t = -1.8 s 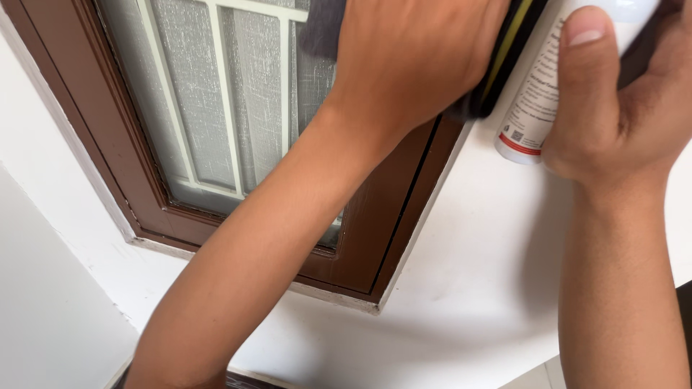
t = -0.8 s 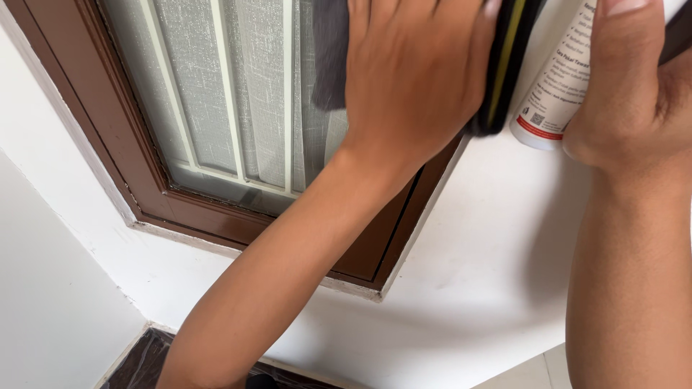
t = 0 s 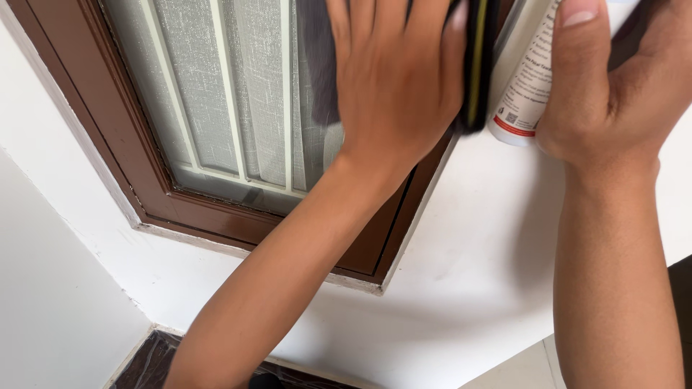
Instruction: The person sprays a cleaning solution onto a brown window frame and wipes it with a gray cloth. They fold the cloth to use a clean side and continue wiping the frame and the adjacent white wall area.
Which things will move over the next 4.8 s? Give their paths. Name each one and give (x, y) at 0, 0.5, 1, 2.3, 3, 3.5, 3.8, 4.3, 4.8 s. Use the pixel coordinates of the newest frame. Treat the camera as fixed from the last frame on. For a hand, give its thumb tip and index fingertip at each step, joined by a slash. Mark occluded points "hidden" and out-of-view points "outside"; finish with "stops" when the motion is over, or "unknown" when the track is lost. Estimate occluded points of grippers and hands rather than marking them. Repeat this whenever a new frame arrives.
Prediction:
gray cloth with yellow underside and black trim: (400, 32) (415, 42) (405, 101) (413, 68) (407, 72) (398, 145) (402, 113) (384, 176) (356, 155)
small white spray bottle: (557, 45) (555, 51) (553, 67) (563, 68) (555, 79) (552, 89) (544, 99) (532, 110) (516, 146)
left hand: (450, 22)/outside (470, 39)/outside (445, 118)/(465, 57) (456, 72)/outside (457, 69)/outside (427, 166)/(458, 124) (435, 123)/(442, 55) (417, 197)/(434, 162) (400, 181)/(397, 136)
right hand: (577, 13)/outside (578, 30)/outside (583, 34)/(559, 39) (571, 44)/(596, 5) (561, 60)/(588, 16) (571, 70)/(561, 47) (571, 70)/(547, 73) (555, 73)/(546, 66) (504, 143)/(586, 64)

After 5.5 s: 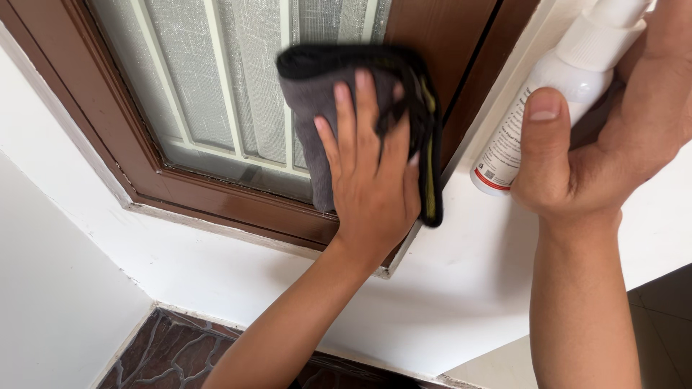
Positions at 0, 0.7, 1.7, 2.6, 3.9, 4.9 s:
gray cloth with yellow underside and black trim: (361, 128) (366, 128) (371, 212) (371, 221) (353, 248) (334, 260)
small white spray bottle: (551, 99) (540, 116) (516, 134) (466, 199) (460, 217) (457, 219)
left hand: (411, 155)/(407, 110) (415, 150)/(402, 95) (395, 226)/(406, 201) (395, 239)/(409, 212) (377, 278)/(384, 246) (353, 287)/(365, 259)
right hand: (540, 108)/(654, 8) (519, 131)/(642, 24) (496, 144)/(598, 33) (450, 211)/(498, 152) (450, 225)/(493, 171) (446, 226)/(490, 173)

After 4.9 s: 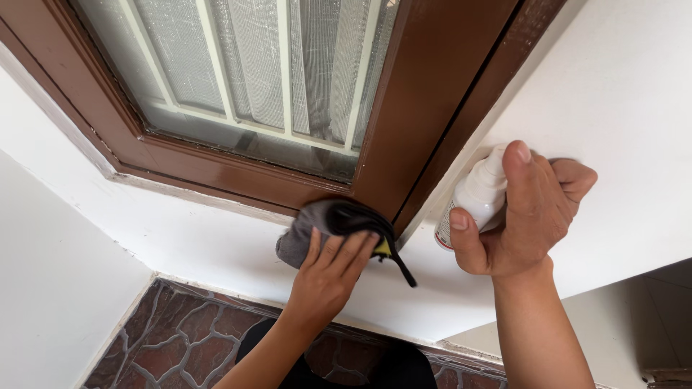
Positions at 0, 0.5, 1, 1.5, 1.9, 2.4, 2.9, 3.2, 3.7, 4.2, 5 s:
gray cloth with yellow underside and black trim: (337, 234) (347, 228) (355, 207) (335, 230) (350, 208) (316, 218) (358, 217) (319, 215) (326, 185) (331, 196) (331, 211)
small white spray bottle: (478, 197) (479, 201) (473, 197) (456, 207) (427, 223) (441, 221) (440, 221) (440, 216) (409, 206) (406, 199) (416, 234)
left hand: (356, 262)/(370, 234) (371, 267)/(391, 237) (376, 241)/(403, 208) (356, 263)/(374, 233) (378, 247)/(396, 215) (338, 248)/(356, 219) (382, 258)/(398, 235) (339, 246)/(355, 216) (359, 217)/(372, 190) (360, 226)/(373, 203) (359, 237)/(376, 207)
right hand: (464, 203)/(522, 144) (462, 206)/(522, 146) (458, 204)/(516, 147) (441, 209)/(476, 155) (412, 228)/(436, 187) (430, 223)/(460, 179) (432, 222)/(458, 179) (427, 218)/(450, 180) (390, 213)/(428, 173) (391, 207)/(420, 169) (404, 232)/(437, 200)

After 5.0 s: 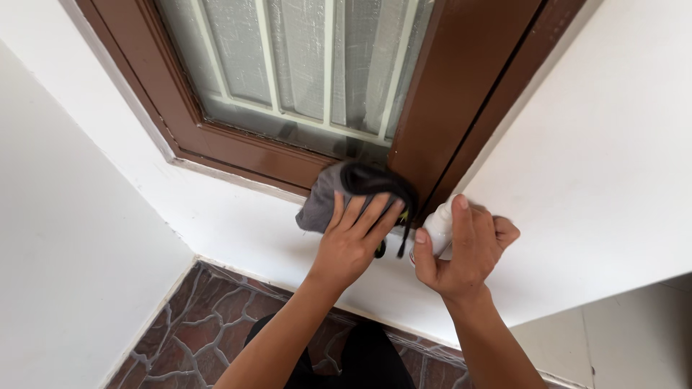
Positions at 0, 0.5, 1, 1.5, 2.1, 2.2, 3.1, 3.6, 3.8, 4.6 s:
gray cloth with yellow underside and black trim: (355, 200) (375, 206) (347, 223) (305, 281) (292, 306) (288, 308) (294, 332) (287, 327) (290, 329) (264, 312)
small white spray bottle: (438, 229) (464, 238) (416, 240) (335, 273) (332, 304) (325, 300) hidden hidden hidden (280, 333)
left hand: (379, 228)/(399, 200) (398, 240)/(420, 215) (355, 257)/(375, 229) (301, 272)/(301, 267) (276, 294)/(277, 290) (275, 299)/(274, 299) (297, 317)/(289, 328) (286, 308)/(285, 312) (276, 301)/(279, 308) (269, 298)/(266, 286)
right hand: (426, 226)/(463, 197) (453, 231)/(500, 198) (402, 239)/(439, 199) (338, 280)/(347, 244) (327, 309)/(325, 292) (321, 306)/(323, 289) (319, 325)/(315, 319) (300, 316)/(292, 279) (298, 308)/(294, 292) (276, 304)/(280, 263)

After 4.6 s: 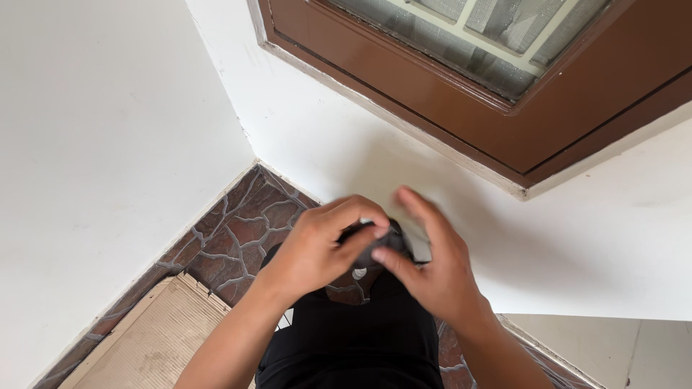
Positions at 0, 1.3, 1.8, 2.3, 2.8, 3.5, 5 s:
gray cloth with yellow underside and black trim: (371, 246) (400, 266) (405, 249) (400, 234) (345, 230) (364, 196) (421, 209)
left hand: (381, 233)/(382, 218) outside (468, 348)/(483, 350) (333, 238)/(327, 233) (286, 203)/(282, 172) (257, 210)/(251, 191) (361, 206)/(362, 194)
right hand: (384, 242)/(402, 197) (409, 222)/(422, 228) (417, 214)/(428, 220) (489, 175)/(476, 178) (419, 211)/(447, 146) (488, 181)/(497, 161) (461, 198)/(457, 178)

